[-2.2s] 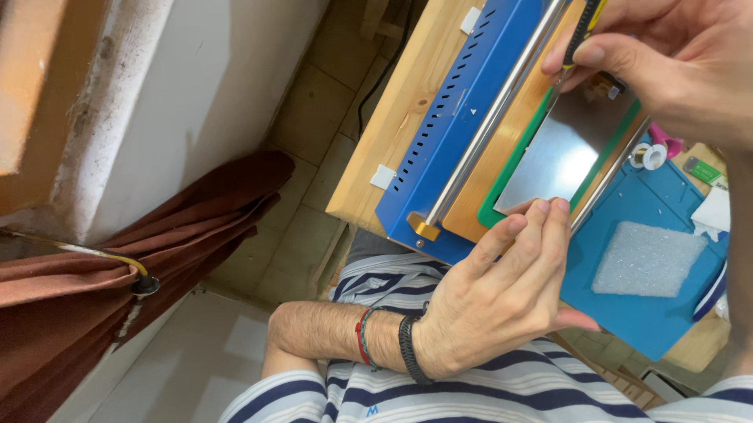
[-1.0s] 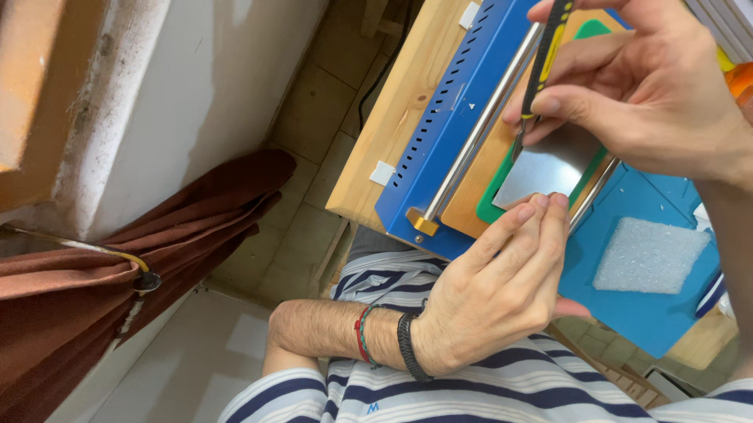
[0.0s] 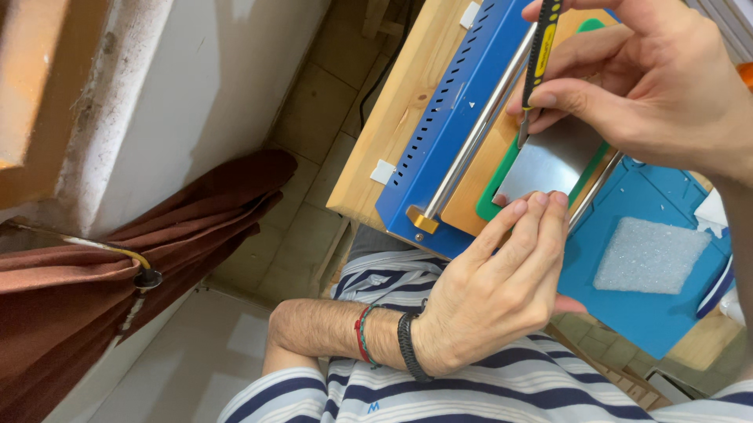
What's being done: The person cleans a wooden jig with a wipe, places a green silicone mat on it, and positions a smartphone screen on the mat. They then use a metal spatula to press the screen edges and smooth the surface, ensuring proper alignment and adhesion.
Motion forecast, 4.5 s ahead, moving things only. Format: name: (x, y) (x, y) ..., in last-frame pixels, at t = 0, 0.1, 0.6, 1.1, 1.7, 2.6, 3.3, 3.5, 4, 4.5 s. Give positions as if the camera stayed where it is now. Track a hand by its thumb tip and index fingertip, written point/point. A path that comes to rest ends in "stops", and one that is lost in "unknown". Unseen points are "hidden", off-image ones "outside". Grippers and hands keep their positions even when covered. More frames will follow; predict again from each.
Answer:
metal spatula with yellow and black handle: (542, 42) (551, 30) (586, 21) (552, 35) (565, 32) (558, 36) (705, 30) outside (694, 254) (678, 255)
left hand: (601, 308)/(563, 209) (601, 309)/(562, 210) (602, 308)/(564, 209) (602, 309)/(561, 209) (602, 311)/(561, 210) (597, 304)/(560, 210) (599, 310)/(571, 217) (529, 230)/(526, 215) (487, 110)/(492, 154) (528, 136)/(497, 173)
right hand: (536, 86)/(528, 5) (540, 80)/(538, 31) (560, 58)/(544, 54) (541, 83)/(555, 26) (545, 75)/(559, 6) (544, 84)/(556, 3) (654, 65)/(629, 58) (733, 190)/(699, 170) (653, 261)/(697, 243) (644, 262)/(683, 244)

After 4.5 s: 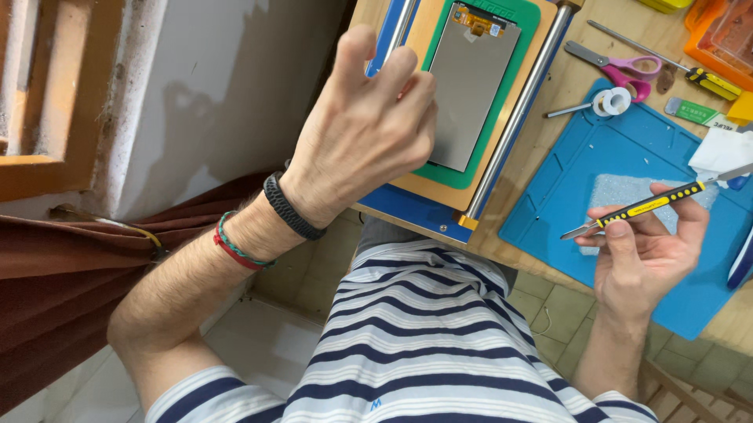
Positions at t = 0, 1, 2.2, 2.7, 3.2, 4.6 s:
metal spatula with yellow and black handle: (651, 203) (661, 219) (639, 239) (510, 238) (498, 239) (503, 238)
left hand: (402, 82)/(393, 123) (318, 231)/(315, 240) (391, 259)/(406, 255) (445, 238)/(435, 168) (432, 221)/(422, 164) (401, 197)/(407, 174)
right hand: (614, 215)/(657, 193) (620, 220)/(674, 190) (587, 227)/(632, 225) (474, 208)/(484, 208) (472, 206)/(473, 206) (480, 213)/(471, 208)

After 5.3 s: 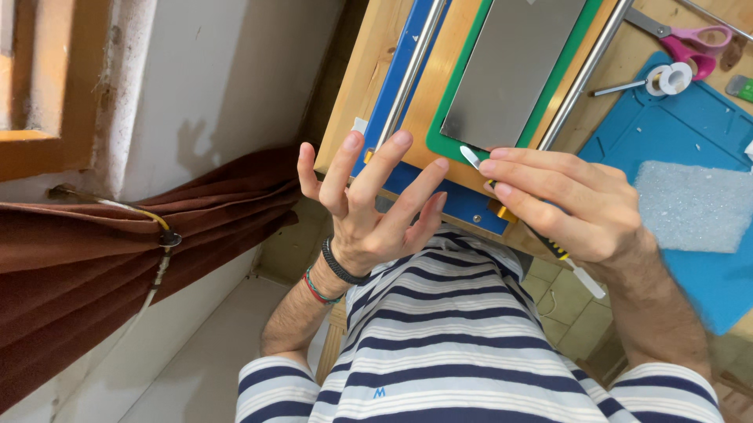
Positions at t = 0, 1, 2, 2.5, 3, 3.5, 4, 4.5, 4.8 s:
metal spatula with yellow and black handle: (532, 222) (730, 250) (647, 208) (635, 211) (623, 211) (623, 211) (630, 212) (637, 209) (644, 211)
left hand: (438, 188)/(446, 162) (459, 273)/(463, 259) (566, 244)/(558, 50) (569, 167)/(557, 16) (568, 176)/(526, 39) (560, 184)/(549, 33) (557, 235)/(544, 63) (557, 257)/(550, 65) (535, 297)/(524, 119)
right hand: (511, 192)/(500, 187) (696, 216)/(681, 208) (625, 207)/(651, 177) (639, 202)/(646, 190) (639, 197)/(636, 190) (642, 197)/(637, 192) (644, 199)/(640, 192) (648, 201)/(644, 194) (649, 204)/(647, 197)

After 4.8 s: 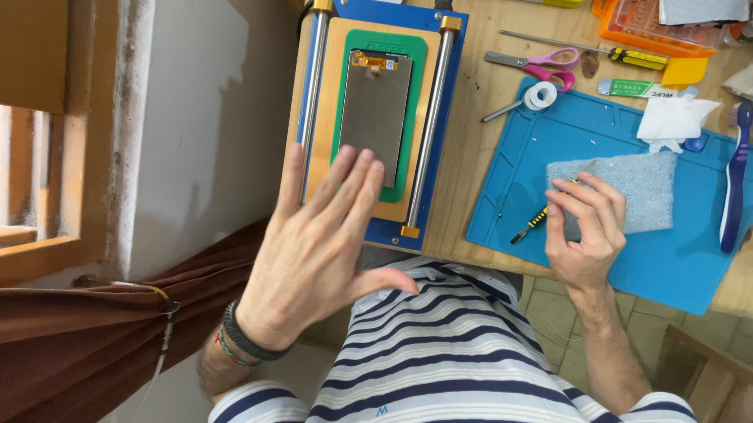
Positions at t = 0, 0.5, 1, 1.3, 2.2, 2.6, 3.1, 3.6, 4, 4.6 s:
left hand: (420, 292)/(377, 158) (383, 282)/(355, 154) (383, 269)/(358, 128) (380, 267)/(349, 131) (383, 272)/(343, 172) (382, 272)/(342, 169) (378, 260)/(343, 162) (385, 256)/(341, 169) (344, 253)/(296, 137) (382, 235)/(346, 112)
right hand: (553, 199)/(549, 193) (374, 226)/(372, 151) (365, 198)/(374, 128) (375, 160)/(387, 95) (370, 205)/(370, 152) (364, 193)/(369, 140) (365, 182)/(356, 133) (360, 180)/(360, 123) (403, 196)/(391, 164) (387, 142)/(390, 105)

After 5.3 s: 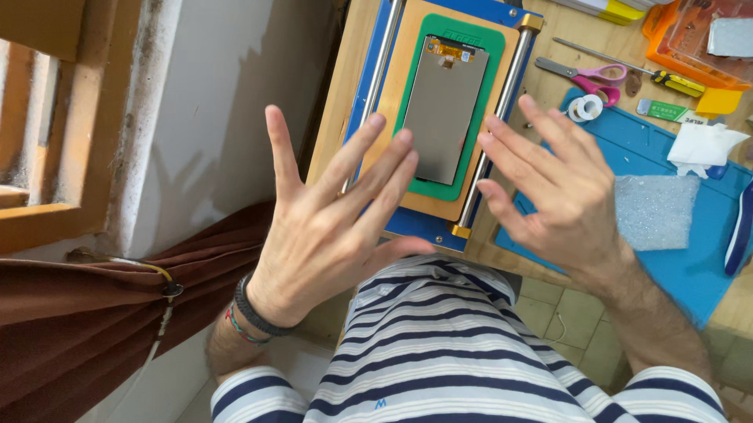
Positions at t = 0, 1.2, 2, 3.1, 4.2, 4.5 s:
left hand: (448, 254)/(415, 151) (476, 227)/(422, 130) (456, 159)/(455, 41) (488, 148)/(474, 52) (510, 179)/(477, 49) (483, 232)/(473, 108)
right hand: (477, 181)/(477, 142) (448, 197)/(445, 157) (544, 233)/(544, 223) stops

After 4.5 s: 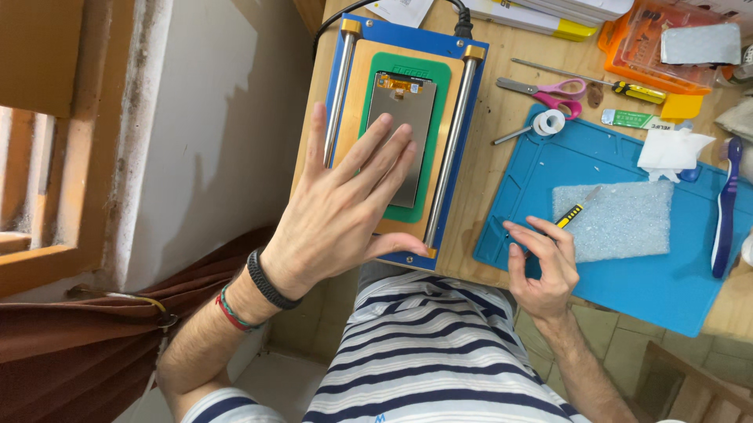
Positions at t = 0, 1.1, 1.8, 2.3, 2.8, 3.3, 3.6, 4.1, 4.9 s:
left hand: (438, 253)/(419, 138) (454, 285)/(414, 168) (410, 295)/(384, 188) (411, 272)/(382, 160) (411, 278)/(380, 163) (394, 293)/(360, 169) (402, 286)/(369, 173) (383, 265)/(357, 219) (385, 268)/(357, 185)
right hand: (516, 242)/(514, 234) (515, 244)/(512, 234) (459, 254)/(457, 193) (408, 232)/(401, 166) (397, 216)/(400, 163) (436, 201)/(434, 163) (407, 210)/(406, 166) (377, 197)/(371, 127) (507, 235)/(498, 218)

